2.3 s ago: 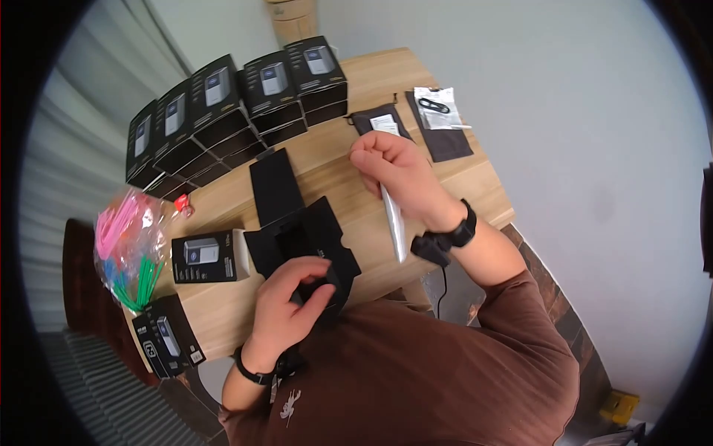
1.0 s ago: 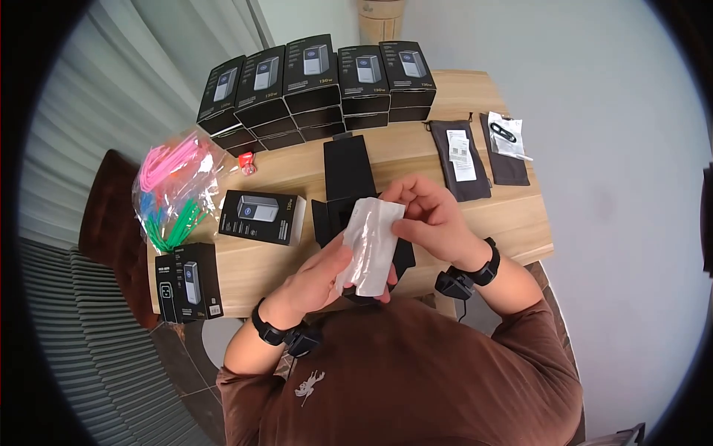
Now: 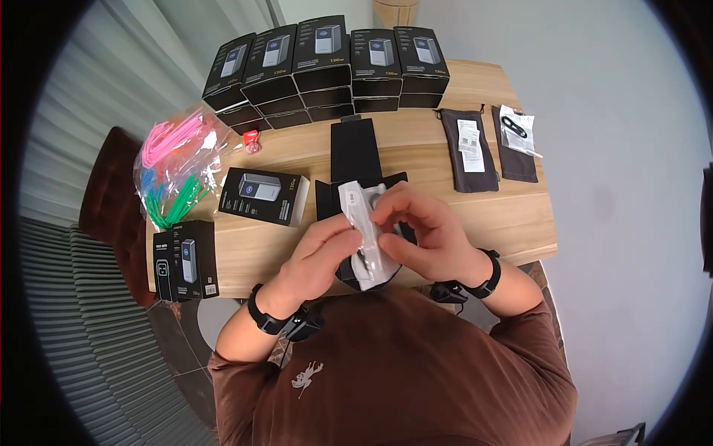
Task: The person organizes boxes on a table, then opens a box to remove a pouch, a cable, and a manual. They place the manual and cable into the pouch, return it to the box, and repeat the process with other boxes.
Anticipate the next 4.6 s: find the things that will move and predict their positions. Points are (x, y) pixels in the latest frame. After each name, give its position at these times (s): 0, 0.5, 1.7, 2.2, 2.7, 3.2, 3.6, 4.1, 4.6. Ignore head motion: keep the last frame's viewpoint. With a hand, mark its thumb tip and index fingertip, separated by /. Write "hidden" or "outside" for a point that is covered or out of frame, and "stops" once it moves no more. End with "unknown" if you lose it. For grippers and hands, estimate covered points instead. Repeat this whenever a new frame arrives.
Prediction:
white and clear plastic cable bag: (368, 232) (373, 219) (378, 205) (365, 206) (377, 201) (372, 208) (366, 199) (385, 199) (390, 197)
coiled black cable: (375, 204) (377, 206) (379, 193) (373, 197) hidden hidden hidden (400, 186) (398, 186)
left hand: (355, 234)/(379, 224) (381, 241)/(392, 244) (383, 233)/(390, 234) (350, 204)/(361, 219) (360, 212)/(363, 219) (365, 234)/(369, 231) (384, 250)/(377, 249) (382, 241)/(368, 242) (382, 231)/(380, 227)
right hand: (381, 240)/(377, 221) (383, 250)/(385, 223) (401, 238)/(394, 233) (391, 244)/(382, 219) (384, 256)/(378, 222) (382, 251)/(378, 224) (385, 238)/(382, 230) (388, 243)/(385, 241) (394, 240)/(391, 238)

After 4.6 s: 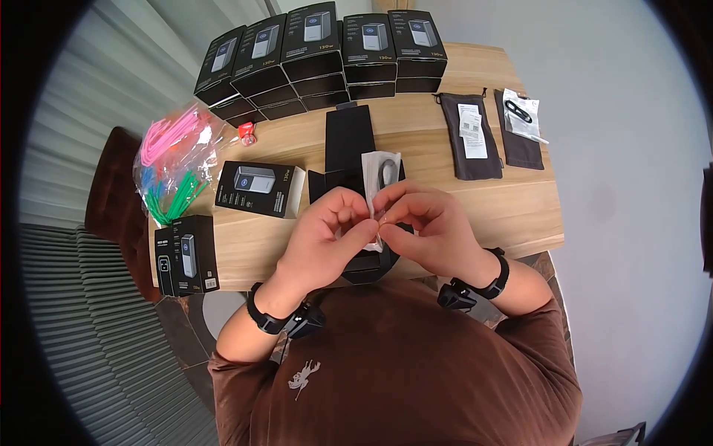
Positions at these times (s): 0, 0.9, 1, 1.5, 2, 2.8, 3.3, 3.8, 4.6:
white and clear plastic cable bag: (379, 187) (361, 187) (365, 187) (356, 194) (370, 190) (381, 178) (379, 182) (357, 176) (382, 176)
coiled black cable: (388, 175) (369, 178) (367, 178) (370, 176) (373, 174) (388, 157) (377, 154) (350, 160) hidden
left hand: (371, 224)/(369, 219) (370, 217)/(370, 217) (370, 218)/(369, 217) (365, 217)/(367, 222) (373, 220)/(372, 230) (367, 217)/(359, 204) (357, 203)/(359, 181) (366, 204)/(352, 194) (325, 174)/(331, 163)
right hand: (384, 233)/(380, 231) (388, 231)/(389, 230) (387, 231)/(389, 230) (384, 226)/(386, 225) (384, 225)/(392, 223) (403, 205)/(381, 179) (406, 204)/(389, 188) (388, 210)/(392, 202) (404, 184)/(399, 157)

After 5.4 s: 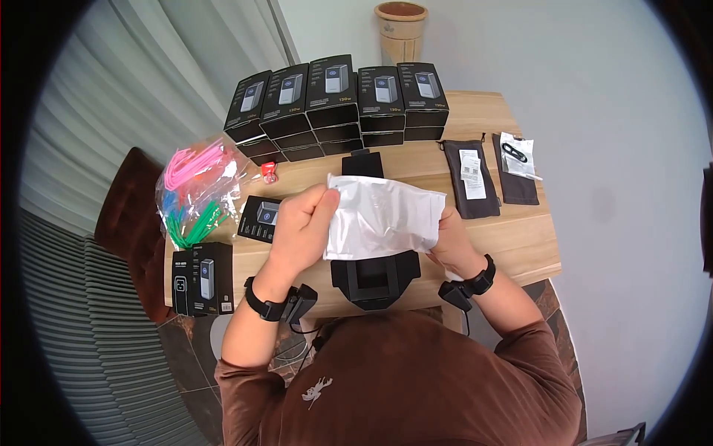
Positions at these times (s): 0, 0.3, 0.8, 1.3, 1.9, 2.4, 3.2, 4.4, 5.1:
white and clear plastic cable bag: (382, 219) (383, 217) (377, 219) (375, 222) (379, 228) (383, 247) (379, 244) (382, 257) (385, 257)
left hand: (338, 192)/(321, 216) (335, 191)/(334, 207) (322, 188)/(336, 190) (321, 187)/(331, 202) (324, 203)/(331, 210) (338, 218)/(343, 232) (353, 217)/(350, 235) (357, 234)/(363, 242) (370, 231)/(369, 235)
right hand: (400, 232)/(396, 203) (400, 231)/(394, 202) (397, 235)/(390, 211) (397, 244)/(389, 222) (401, 244)/(391, 217) (409, 253)/(397, 234) (408, 254)/(398, 239) (409, 267)/(394, 247) (404, 259)/(391, 244)

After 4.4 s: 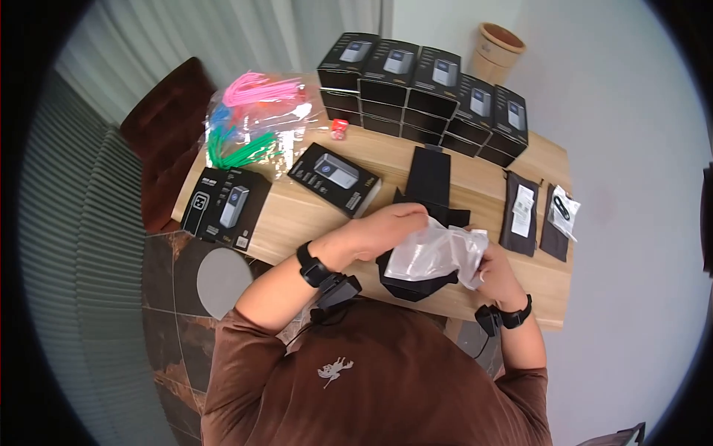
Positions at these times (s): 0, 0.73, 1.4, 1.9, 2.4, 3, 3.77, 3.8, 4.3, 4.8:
white and clear plastic cable bag: (437, 252) (441, 252) (439, 249) (442, 246) (437, 249) (440, 251) (444, 261) (444, 261) (457, 256) (451, 191)
left hand: (424, 220)/(426, 231) (442, 223)/(439, 226) (434, 222)/(432, 219) (442, 230)/(430, 228) (434, 237)/(419, 231) (433, 248)/(420, 238) (440, 250)/(433, 241) (439, 250)/(432, 241) (447, 249)/(430, 241) (424, 189)/(399, 205)
right hand: (456, 270)/(451, 246) (457, 261)/(451, 243) (460, 260)/(450, 247) (456, 255)/(449, 249) (450, 266)/(445, 261) (450, 259)/(445, 253) (454, 271)/(451, 265) (456, 273)/(452, 266) (477, 267)/(474, 241) (563, 242)/(563, 233)

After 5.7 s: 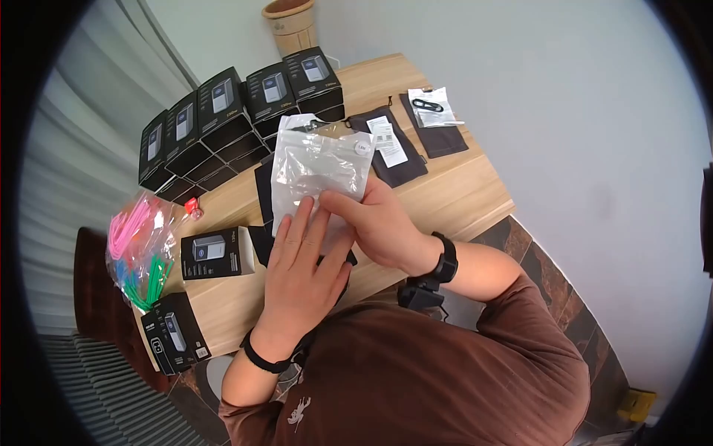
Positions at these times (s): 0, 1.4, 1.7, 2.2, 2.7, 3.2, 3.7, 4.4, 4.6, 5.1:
white and clear plastic cable bag: (319, 178) (398, 122) (397, 120) (390, 128) (390, 128) (377, 131) (372, 131) (424, 112) (418, 111) (408, 105)
coiled black cable: hidden hidden hidden (391, 128) (391, 128) (382, 133) (377, 133) (427, 117) (423, 116) (411, 109)
gray drawstring pouch: (389, 146) (389, 146) (389, 146) (389, 146) (389, 146) (392, 163) (395, 163) (437, 140) (432, 139) (428, 131)
left hand: (338, 266)/(344, 230) (306, 276)/(307, 269) (294, 279)/(293, 274) (248, 285)/(224, 266) (249, 298)/(236, 280) (250, 296)/(240, 287) (248, 294)/(236, 284) (239, 293)/(227, 286) (244, 291)/(231, 283) (255, 294)/(241, 274)
right hand: (326, 196)/(313, 178) (377, 129)/(379, 129) (361, 142)/(376, 131) (426, 173)/(449, 146) (412, 137)/(426, 126) (387, 145)/(404, 123) (384, 145)/(384, 103) (433, 119)/(445, 88) (422, 128)/(430, 102) (419, 108)/(431, 86)

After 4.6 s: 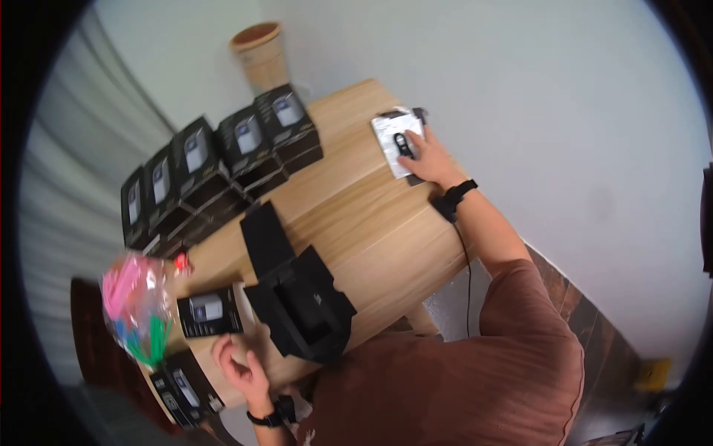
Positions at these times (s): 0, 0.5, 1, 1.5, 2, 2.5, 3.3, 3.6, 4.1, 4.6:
black inner box with hinged lid: (303, 306) (303, 306) (302, 311) (305, 309) (309, 309) (305, 326) (306, 313) (306, 314) (302, 308) (298, 318)
left hand: (250, 351)/(236, 345) (262, 353)/(245, 335) (287, 340)/(258, 313) (330, 369)/(315, 333) (320, 362)/(315, 345) (317, 354)/(315, 346) (309, 367)/(297, 351) (311, 369)/(298, 355) (315, 369)/(310, 366) (308, 367)/(294, 359)
right hand: (404, 159)/(409, 130) (399, 140)/(409, 115) (303, 279)/(293, 255) (301, 262)/(293, 246) (291, 254)/(282, 245) (290, 335)/(283, 327) (331, 363)/(322, 356) (329, 360)/(318, 355) (331, 358)/(318, 358) (339, 337)/(339, 333)

